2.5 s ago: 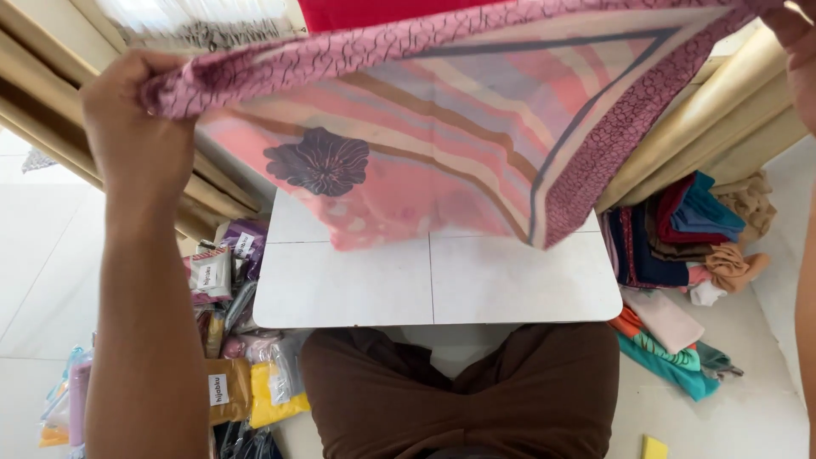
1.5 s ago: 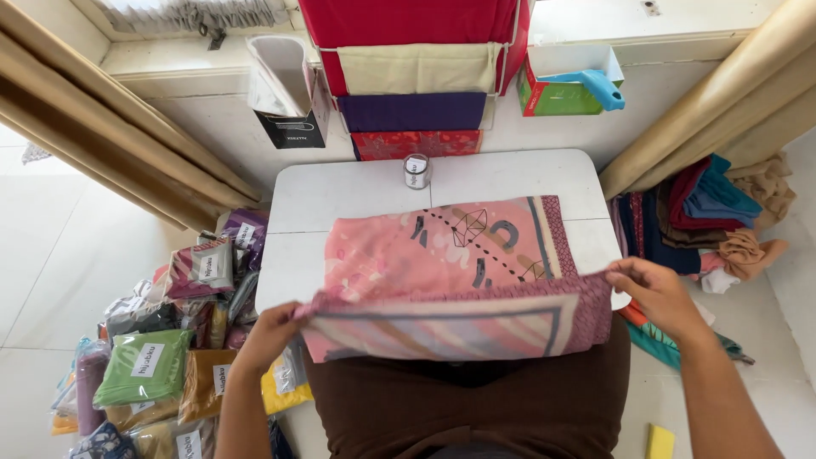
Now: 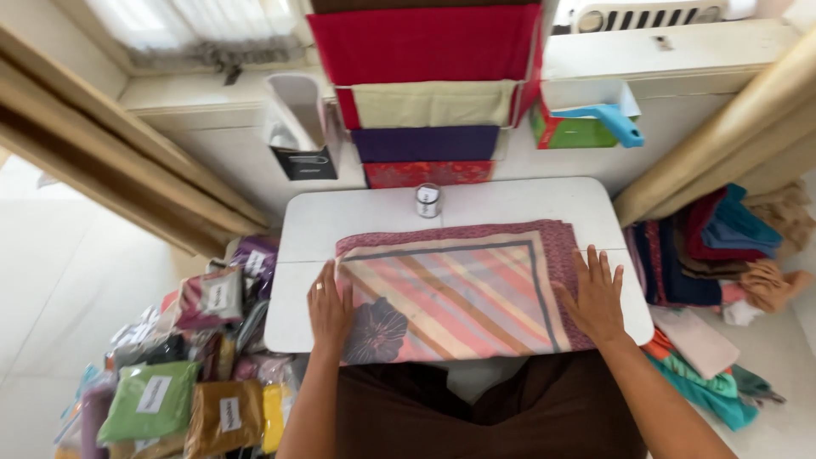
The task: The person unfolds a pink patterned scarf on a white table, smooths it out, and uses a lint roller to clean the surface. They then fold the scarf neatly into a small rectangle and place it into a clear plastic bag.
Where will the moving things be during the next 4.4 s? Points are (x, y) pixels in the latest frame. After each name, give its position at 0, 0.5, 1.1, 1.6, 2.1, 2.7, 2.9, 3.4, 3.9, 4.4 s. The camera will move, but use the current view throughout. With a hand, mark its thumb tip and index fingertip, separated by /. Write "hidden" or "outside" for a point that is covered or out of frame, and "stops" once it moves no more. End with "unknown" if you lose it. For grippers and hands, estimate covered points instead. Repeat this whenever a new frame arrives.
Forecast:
blue-handled lint roller: (604, 119) (604, 119) (604, 119) (604, 119) (604, 119) (566, 278) (570, 330) (534, 229) (607, 329) (478, 320)
left hand: (352, 284)/(332, 260) (336, 243)/(336, 243) (340, 242)/(339, 238) (387, 301)/(360, 265) (397, 334)/(376, 298) (393, 336)/(371, 302) (392, 336)/(371, 301) (390, 335)/(369, 301) (390, 335)/(369, 303) (366, 341)/(351, 319)
right hand: (553, 284)/(575, 252) (469, 368)/(454, 348) (469, 383)/(454, 351) (528, 312)/(540, 278) (593, 127)/(642, 102) (597, 312)/(596, 279) (583, 363)/(588, 334) (538, 249)/(544, 228) (645, 352)/(629, 325) (513, 320)/(494, 310)

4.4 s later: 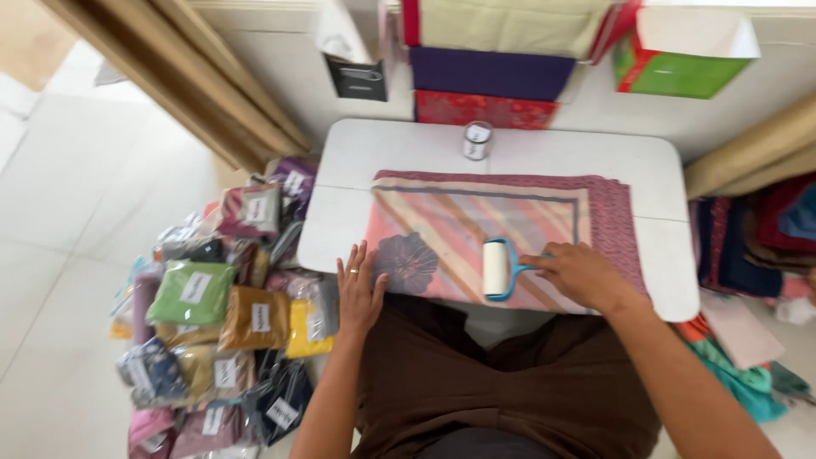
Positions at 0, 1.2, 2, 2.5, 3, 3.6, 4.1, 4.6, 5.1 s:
blue-handled lint roller: (502, 270) (650, 277) (396, 207) (598, 202) outside (693, 45) stops
left hand: (388, 274)/(376, 252) (411, 271)/(387, 239) (407, 272)/(380, 242) (402, 275)/(379, 246) unknown
right hand: (538, 274)/(521, 262) (697, 296)/(678, 273) (422, 212)/(407, 201) (636, 215)/(617, 198) (780, 149)/outside (657, 90)/(730, 31) (581, 312)/(580, 287) (618, 306)/(609, 294) (581, 213)/(580, 212)

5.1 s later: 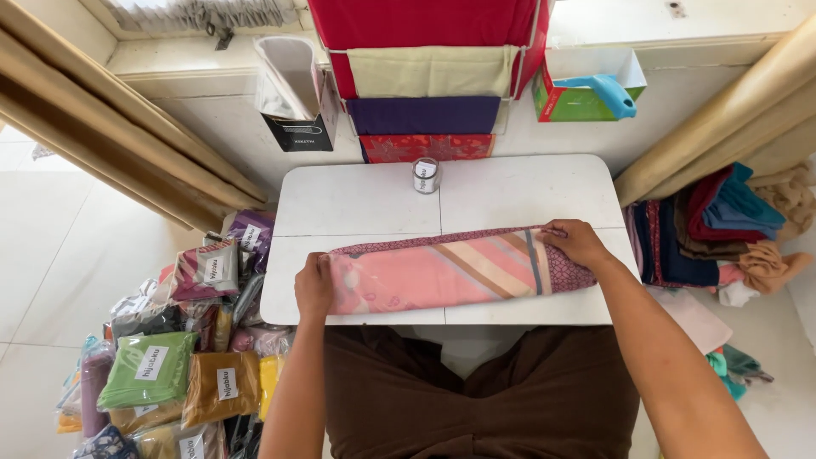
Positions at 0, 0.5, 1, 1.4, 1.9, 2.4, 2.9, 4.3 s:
blue-handled lint roller: (602, 89) (602, 89) (602, 89) (602, 89) (602, 89) (542, 96) (513, 262) (557, 256)
left hand: (323, 260)/(327, 260) (323, 255)/(322, 259) (401, 292)/(393, 257) (355, 284)/(338, 254) (364, 274)/(347, 244) (350, 288)/(336, 257) (349, 287)/(324, 255) (321, 277)/(321, 256)
right hand: (539, 237)/(538, 236) (540, 228)/(536, 225) (435, 294)/(437, 258) (525, 260)/(533, 227) (563, 132)/(591, 109) (556, 153)/(562, 117) (548, 263)/(534, 251) (587, 234)/(564, 239)

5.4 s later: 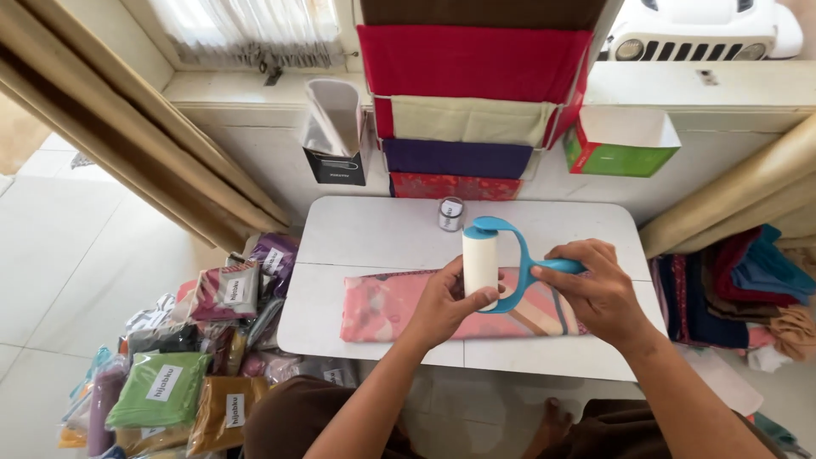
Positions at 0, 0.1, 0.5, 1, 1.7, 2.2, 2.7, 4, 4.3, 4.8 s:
blue-handled lint roller: (497, 265) (494, 266) (493, 272) (504, 304) (359, 306) (496, 287) (586, 266) (526, 303) (420, 307) (647, 126)
left hand: (501, 297)/(495, 267) (500, 300)/(495, 267) (486, 280)/(494, 267) (378, 316)/(387, 290) (349, 284)/(350, 267) (416, 330)/(418, 302) (405, 311)/(391, 276) (388, 288)/(378, 261) (398, 295)/(388, 257) (401, 309)/(392, 273)
right hand: (549, 280)/(533, 277) (546, 282)/(530, 282) (545, 290)/(530, 294) (546, 305)/(523, 292) (383, 307)/(371, 306) (532, 291)/(513, 280) (623, 278)/(599, 268) (559, 308)/(541, 298) (449, 309)/(432, 298) (665, 152)/(677, 130)

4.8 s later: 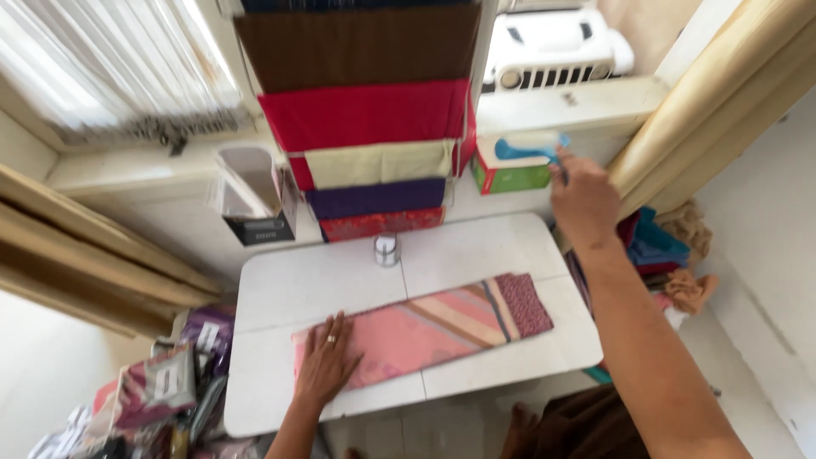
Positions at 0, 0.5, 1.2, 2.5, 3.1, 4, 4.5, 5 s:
pink patterned scarf: (423, 331) (423, 331) (422, 334) (403, 338) stops
blue-handled lint roller: (535, 150) (524, 162) (530, 164) stops
left hand: (361, 353)/(346, 319) (364, 361)/(348, 328) (418, 323)/(397, 295) (374, 329)/(361, 328) (360, 334)/(358, 319) (349, 357)/(350, 349) (313, 341)/(310, 329) (379, 352)/(353, 323)
right hand: (555, 168)/(560, 148) (523, 163)/(547, 147) (504, 306)/(531, 294) (416, 322)/(409, 308) (414, 354)/(414, 319) (416, 359)/(417, 319) stops

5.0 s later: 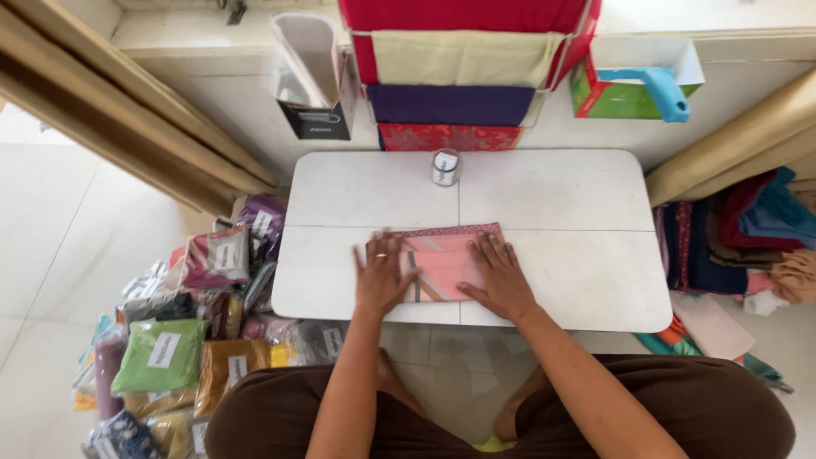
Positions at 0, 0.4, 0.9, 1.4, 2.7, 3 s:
blue-handled lint roller: (651, 84) (651, 84) (658, 59) (456, 257) (591, 83) (677, 52)
left hand: (420, 269)/(398, 236) (419, 262)/(398, 232) (441, 297)/(446, 259) (399, 294)/(397, 251) (420, 276)/(412, 243) (421, 283)/(412, 241)
right hand: (458, 287)/(471, 245) (588, 131)/(631, 111) (689, 77)/(708, 57) (487, 262)/(473, 245) (588, 148)/(611, 111) (696, 93)/(721, 56)

